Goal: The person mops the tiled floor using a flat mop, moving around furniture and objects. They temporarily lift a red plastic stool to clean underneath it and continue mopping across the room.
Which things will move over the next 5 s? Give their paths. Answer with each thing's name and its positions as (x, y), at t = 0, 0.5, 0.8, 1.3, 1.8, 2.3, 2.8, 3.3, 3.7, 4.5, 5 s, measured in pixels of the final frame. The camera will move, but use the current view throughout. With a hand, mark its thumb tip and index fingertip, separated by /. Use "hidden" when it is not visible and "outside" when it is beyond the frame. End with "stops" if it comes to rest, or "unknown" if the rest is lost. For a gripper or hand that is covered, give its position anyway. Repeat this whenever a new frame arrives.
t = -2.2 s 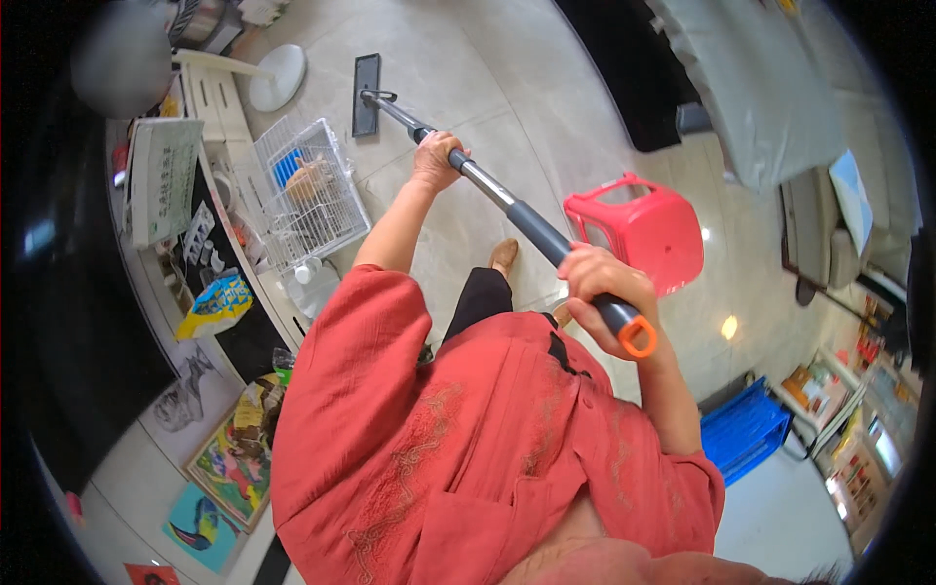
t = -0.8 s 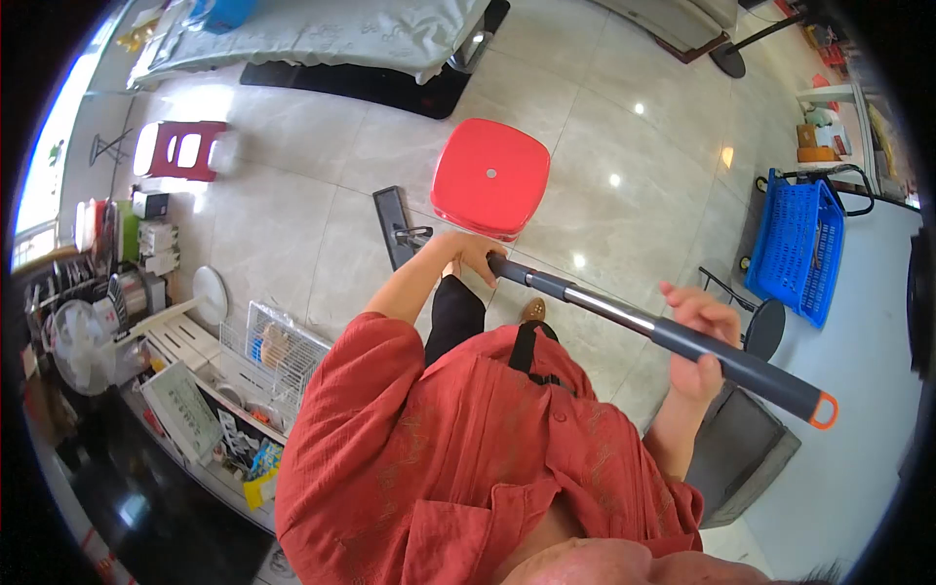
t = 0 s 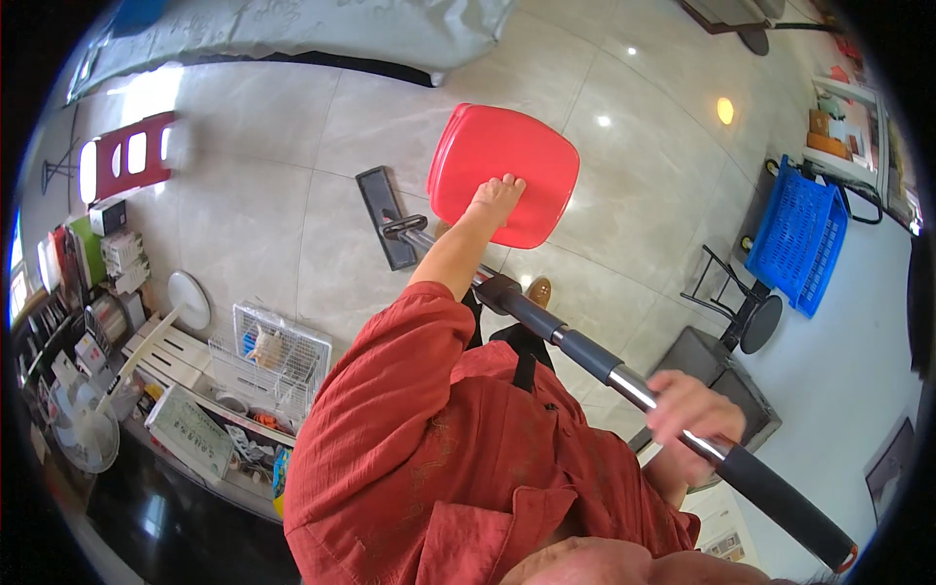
gray flat mop with orange-tipped handle: (500, 292) (438, 283) (454, 263) (477, 254) (442, 280) (452, 278) (650, 350) (642, 391) (498, 478) (538, 454) (504, 487)
bright red plastic stool: (503, 175) (354, 151) (265, 172) (240, 214) (248, 232) stops
left hand: (501, 217)/(513, 185) (372, 186)/(343, 168) (277, 180)/(253, 182) (233, 199)/(222, 204) (506, 290)/(488, 238) (459, 238)/(469, 216) (632, 306)/(646, 300) (669, 358)/(668, 353) (564, 412)/(557, 410) (621, 424)/(607, 413) (563, 425)/(551, 423)
right hand: (699, 467)/(698, 436) (696, 425)/(684, 389) (732, 407)/(722, 365) (761, 383)/(767, 359) (709, 506)/(733, 424) (696, 527)/(700, 496) (732, 481)/(734, 480) (733, 529)/(737, 521) (673, 579)/(679, 574) outside (665, 583)/(673, 576)

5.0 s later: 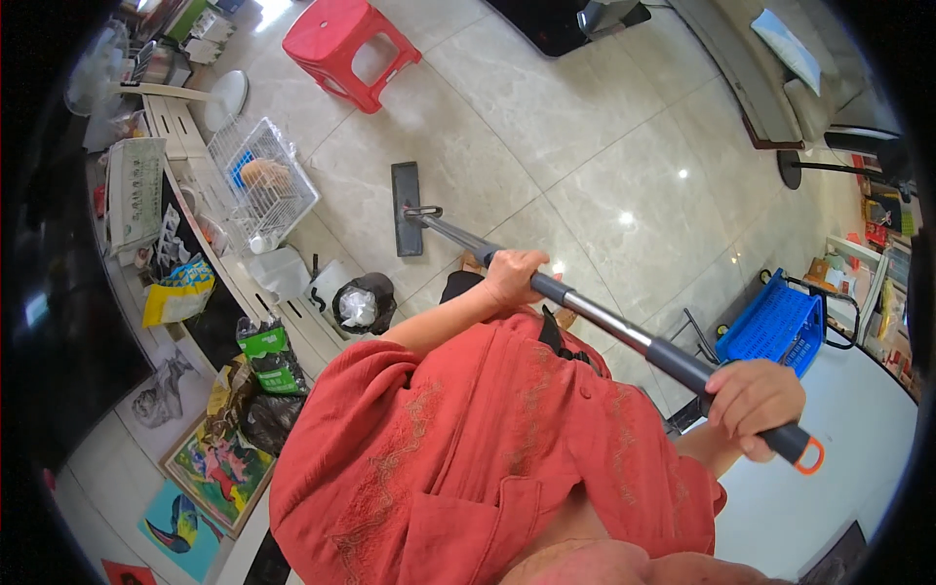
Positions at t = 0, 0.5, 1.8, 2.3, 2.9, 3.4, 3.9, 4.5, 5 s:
gray flat mop with orange-tipped handle: (490, 256) (652, 294) (733, 137) (703, 182) (801, 208) (763, 187) (795, 111) (797, 90) (800, 90)
left hand: (559, 275)/(548, 263) (664, 302)/(659, 286) (747, 187)/(743, 176) (671, 207)/(667, 200) (779, 224)/(778, 218) (702, 177)/(701, 170) (786, 147)/(782, 140) (799, 141)/(792, 130) (803, 143)/(799, 133)
right hand: (738, 444)/(742, 438) (748, 485)/(750, 477) (884, 317)/(882, 306) (849, 250)/(847, 241) (864, 341)/(864, 329) (844, 267)/(847, 256) (900, 230)/(896, 221) unknown

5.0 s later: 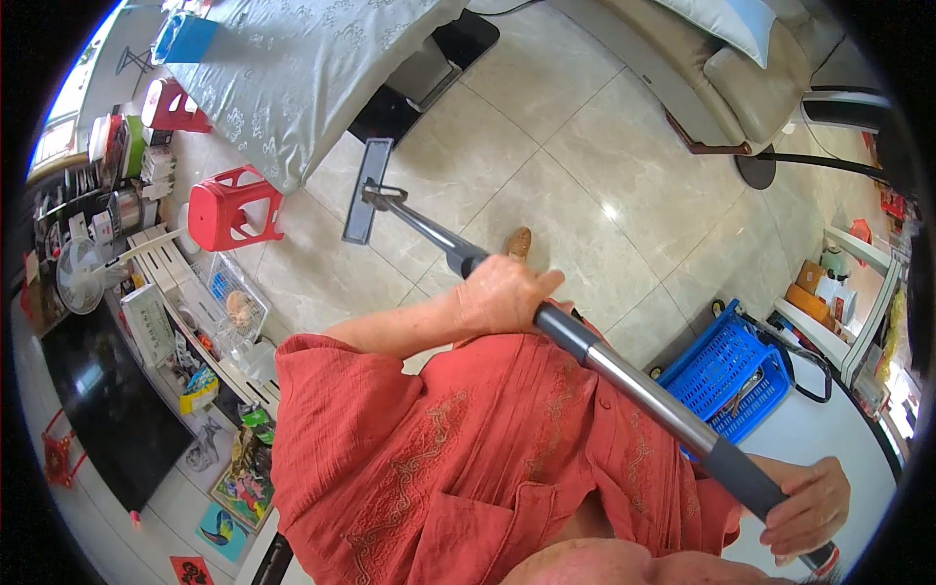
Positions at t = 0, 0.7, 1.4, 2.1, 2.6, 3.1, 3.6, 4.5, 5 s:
gray flat mop with orange-tipped handle: (468, 260) (440, 168) (531, 258) (707, 253) (497, 297) (507, 269) (620, 174) (786, 217) (738, 12)
left hand: (551, 305)/(548, 286) (514, 180)/(506, 173) (563, 258)/(556, 254) (721, 278)/(722, 271) (551, 268)/(549, 267) (562, 241)/(556, 239) (651, 201)/(644, 190) (738, 220)/(755, 213) (719, 75)/(730, 66)
right hand: (769, 563)/(769, 552) (667, 452)/(645, 449) (744, 443)/(739, 446) (819, 478)/(826, 458) (765, 430)/(751, 419) (773, 371)/(760, 353) (778, 397)/(773, 379) (847, 431)/(854, 414) (906, 240)/(907, 237)

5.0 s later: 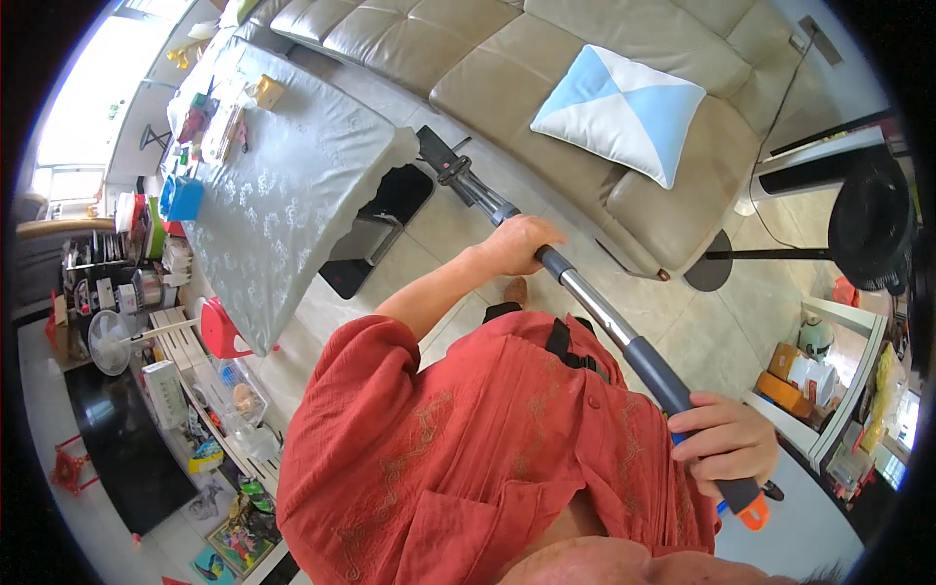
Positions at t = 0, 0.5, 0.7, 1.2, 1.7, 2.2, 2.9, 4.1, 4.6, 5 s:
gray flat mop with orange-tipped handle: (506, 216) (483, 79) (444, 58) (388, 42) (338, 23) (322, 28) (299, 31) (304, 31) (304, 33) (316, 31)
left hand: (545, 259)/(560, 242) (496, 125)/(499, 113) (464, 101)/(462, 92) (470, 72)/(468, 58) (371, 43)/(366, 32) (343, 45)/(336, 44) (314, 43)/(314, 43) (325, 38)/(320, 38) (333, 50)/(328, 50) (354, 60)/(347, 64)
right hand: (701, 475)/(707, 470) (695, 183)/(697, 168) (595, 110)/(583, 83) (497, 35)/(490, 27) outside (327, 25)/(324, 19) (308, 22)/(303, 18) (314, 24)/(308, 20) (311, 37)/(311, 28) (309, 50)/(298, 42)

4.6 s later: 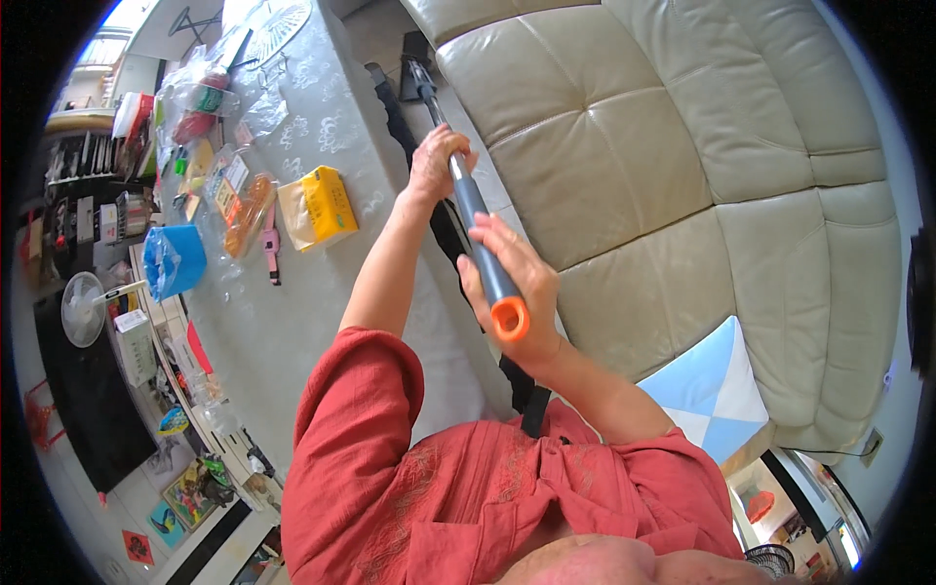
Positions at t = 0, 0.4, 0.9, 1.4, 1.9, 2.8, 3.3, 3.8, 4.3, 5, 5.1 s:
gray flat mop with orange-tipped handle: (440, 126) (491, 277) (592, 535) (607, 565) (561, 568) (556, 577) outside outside (584, 524) (563, 549) (562, 560)
left hand: (471, 152)/(464, 149) (514, 293)/(499, 294) (604, 465)/(595, 459) (635, 527)/(640, 524) (610, 503)/(600, 508) outside (613, 547)/(609, 546) (618, 527)/(611, 525) (609, 542)/(612, 530) (565, 526)/(563, 523) (559, 539)/(556, 535)
right hand: (469, 263)/(478, 233) (492, 511)/(480, 507) outside outside outside outside outside outside outside outside outside

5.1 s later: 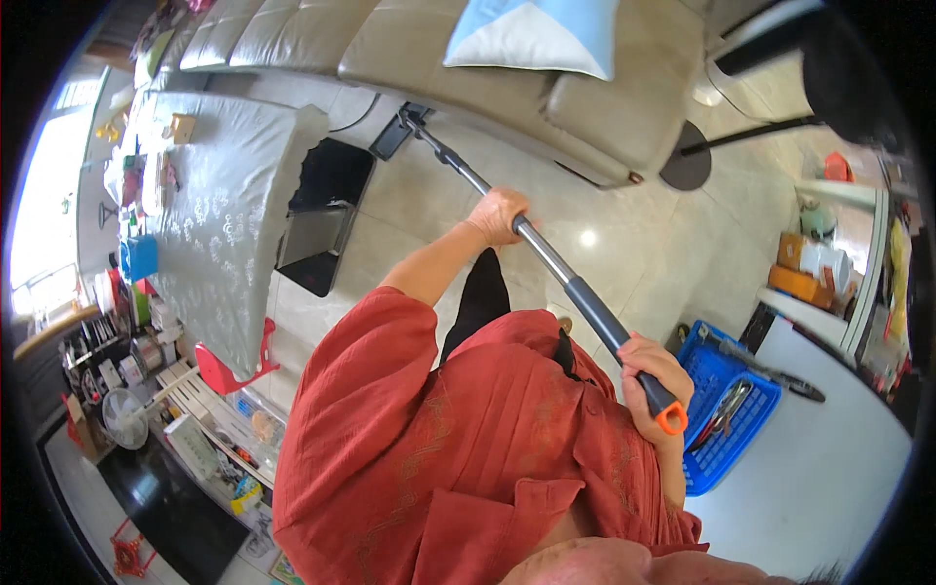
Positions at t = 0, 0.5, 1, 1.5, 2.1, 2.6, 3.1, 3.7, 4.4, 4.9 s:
gray flat mop with orange-tipped handle: (478, 181) (623, 360) (519, 247) (367, 284) (428, 364) (642, 357) (642, 440) (412, 432) (413, 517) (452, 532)
left hand: (534, 228)/(517, 220) (660, 424)/(654, 409) (595, 303)/(586, 287) (477, 275)/(458, 278) (465, 326)/(462, 327) (666, 362)/(660, 361) (681, 459)/(674, 452) (494, 401)/(489, 400) (470, 478)/(465, 484) (499, 479)/(495, 469)
right hand: (625, 379)/(627, 363) (725, 571)/(737, 556) (719, 482)/(714, 481) (539, 512)/(560, 499) (568, 513)/(559, 512) (742, 536)/(741, 530) outside (606, 546)/(610, 541) outside outside

